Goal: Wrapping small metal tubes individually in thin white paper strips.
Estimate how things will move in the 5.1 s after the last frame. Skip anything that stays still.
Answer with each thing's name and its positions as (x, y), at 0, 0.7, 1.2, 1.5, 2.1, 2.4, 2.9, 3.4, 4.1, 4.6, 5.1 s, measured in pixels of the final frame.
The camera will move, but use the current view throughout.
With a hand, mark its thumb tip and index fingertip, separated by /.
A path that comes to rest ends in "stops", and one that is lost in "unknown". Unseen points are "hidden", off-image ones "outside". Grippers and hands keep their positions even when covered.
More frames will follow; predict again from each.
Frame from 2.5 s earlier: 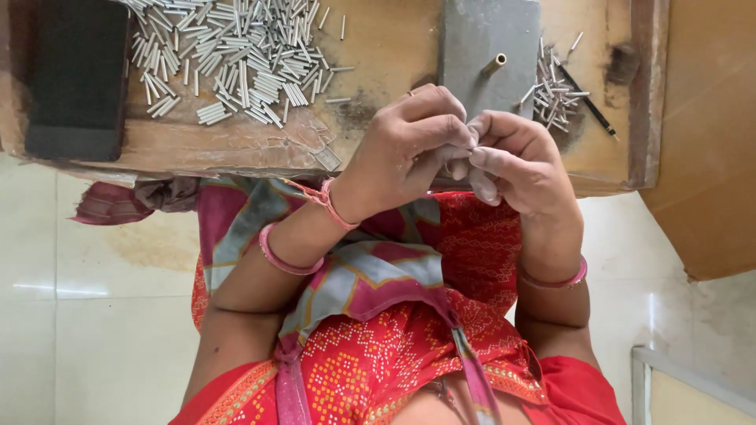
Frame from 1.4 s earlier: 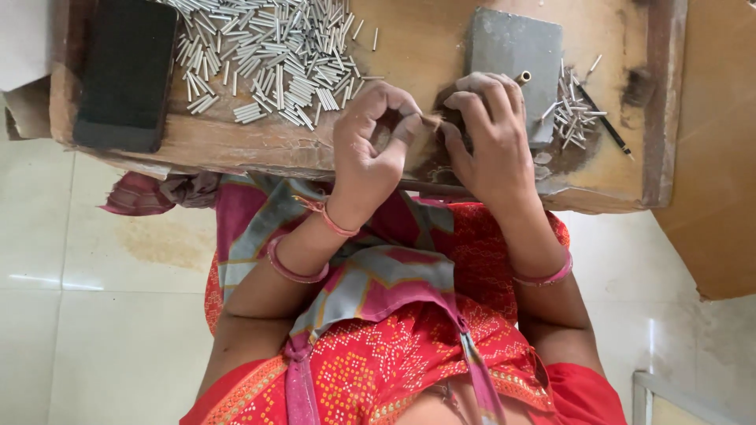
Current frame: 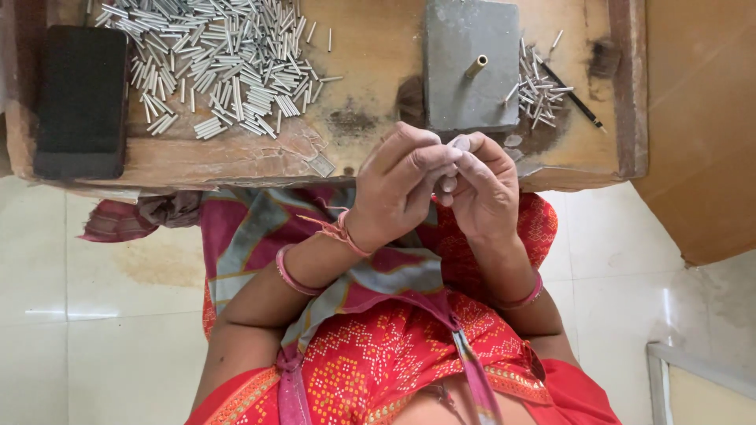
small silver metal tube: hidden (460, 162) (465, 173) (466, 175) (464, 171) (465, 174) (469, 175) (472, 179) (473, 173) (469, 181) (477, 184)
thin white paper strip: (461, 145) (491, 162) (473, 172) (474, 174) (476, 169) (475, 171) (473, 173) (474, 179) (474, 173) (470, 181) (478, 183)
left hand: (438, 162)/(448, 146) (453, 171)/(456, 159) (455, 177)/(446, 171) (456, 179)/(446, 172) (456, 175)/(450, 171) (457, 178)/(450, 172) (460, 174)/(450, 176) (465, 178)/(453, 171) (458, 167)/(446, 167) (459, 175)/(444, 175) (469, 175)/(450, 185)
right hand: (469, 151)/(461, 151) (483, 176)/(488, 169) (485, 179)/(485, 172) (484, 179)/(484, 174) (476, 176)/(478, 170) (472, 179)/(476, 171) (476, 177)/(484, 163) (469, 182)/(484, 163) (463, 182)/(496, 150) (469, 188)/(479, 168) (481, 182)/(492, 182)

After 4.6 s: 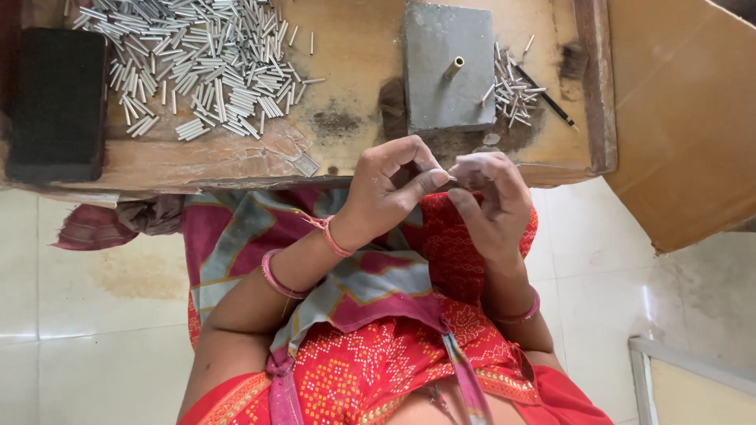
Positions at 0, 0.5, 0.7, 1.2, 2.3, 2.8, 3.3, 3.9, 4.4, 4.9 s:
small silver metal tube: (452, 178) (460, 180) (462, 176) (460, 183) (466, 185) (463, 188) (463, 188) (473, 126) hidden hidden
thin white paper strip: (454, 178) (461, 180) (463, 176) (461, 183) (468, 185) (464, 188) (464, 188) (473, 126) hidden hidden
left hand: (443, 172)/(428, 174) (452, 172)/(434, 182) (455, 174)/(434, 175) (453, 182)/(437, 178) (461, 184)/(441, 179) (457, 190)/(442, 184) (460, 192)/(439, 185) (428, 180)/(431, 118) (395, 61)/(397, 47) (369, 98)/(371, 85)
right hand: (453, 186)/(462, 165) (465, 178)/(475, 178) (458, 179)/(470, 181) (456, 185)/(470, 185) (467, 188)/(477, 186) (465, 191)/(474, 191) (465, 191)/(473, 190) (488, 131)/(489, 125) (427, 108)/(426, 99) (397, 108)/(397, 101)

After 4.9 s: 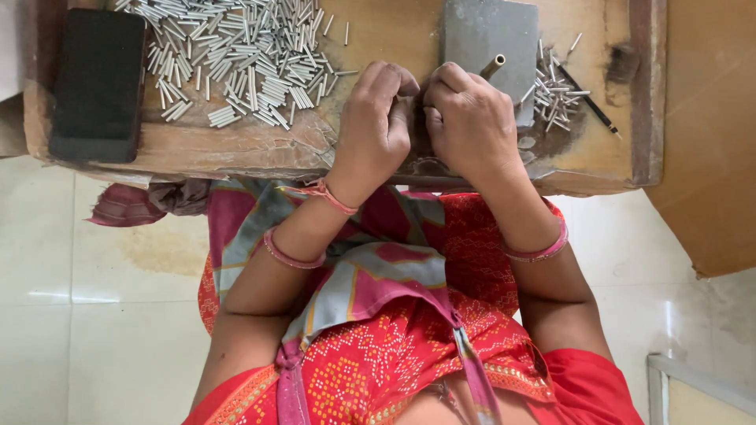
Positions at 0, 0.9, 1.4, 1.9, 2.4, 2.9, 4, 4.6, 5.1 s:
small silver metal tube: hidden hidden hidden hidden (479, 162) hidden (486, 183) (485, 187) (481, 188)
thin white paper strip: hidden (472, 161) (464, 158) (469, 165) (491, 151) (491, 170) (494, 181) (495, 186) (491, 188)
left hand: (402, 100)/(407, 87) (462, 164)/(465, 153) (452, 163)/(441, 164) (339, 89)/(342, 71) (466, 166)/(476, 155) (478, 196)/(491, 171) (481, 189)/(470, 181) stops
right hand: (430, 111)/(431, 104) (475, 163)/(470, 161) (452, 170)/(463, 156) (470, 172)/(471, 167) (494, 162)/(490, 162) (499, 189)/(491, 171) (503, 190)/(503, 183) (502, 191)/(501, 186) (495, 195)/(497, 193)

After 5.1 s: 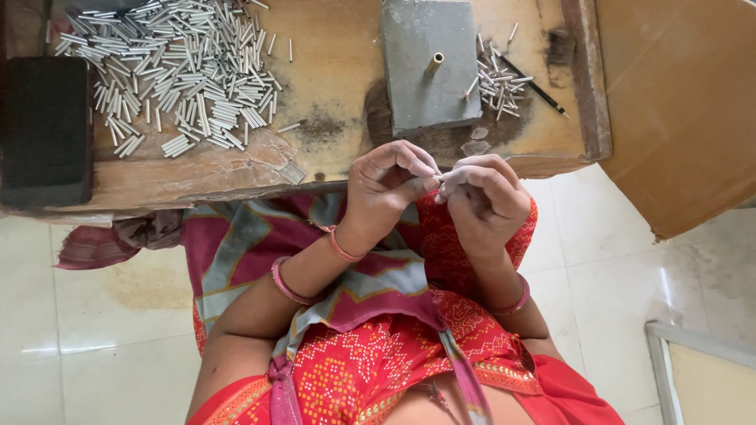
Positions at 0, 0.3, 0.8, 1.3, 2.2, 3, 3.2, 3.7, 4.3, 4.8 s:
small silver metal tube: (439, 178) (441, 177) (452, 183) (449, 185) (455, 195) hidden hidden hidden hidden hidden
thin white paper strip: (449, 177) (450, 176) (453, 182) (450, 185) (457, 195) hidden hidden hidden hidden hidden
left hand: (436, 182)/(425, 178) (438, 185)/(428, 178) (438, 185)/(431, 185) (446, 187)/(431, 187) (455, 201)/(437, 195) (431, 171)/(379, 88) (409, 104)/(383, 65) (369, 70)/(368, 74) (370, 112)/(367, 100) (406, 138)/(404, 135)
right hand: (454, 183)/(455, 180) (450, 181)/(452, 175) (454, 185)/(458, 174) (450, 189)/(461, 181) (462, 196)/(467, 194) (517, 90)/(542, 80) (468, 109)/(468, 104) (385, 112)/(383, 95) (398, 91)/(403, 88) (424, 159)/(422, 148)

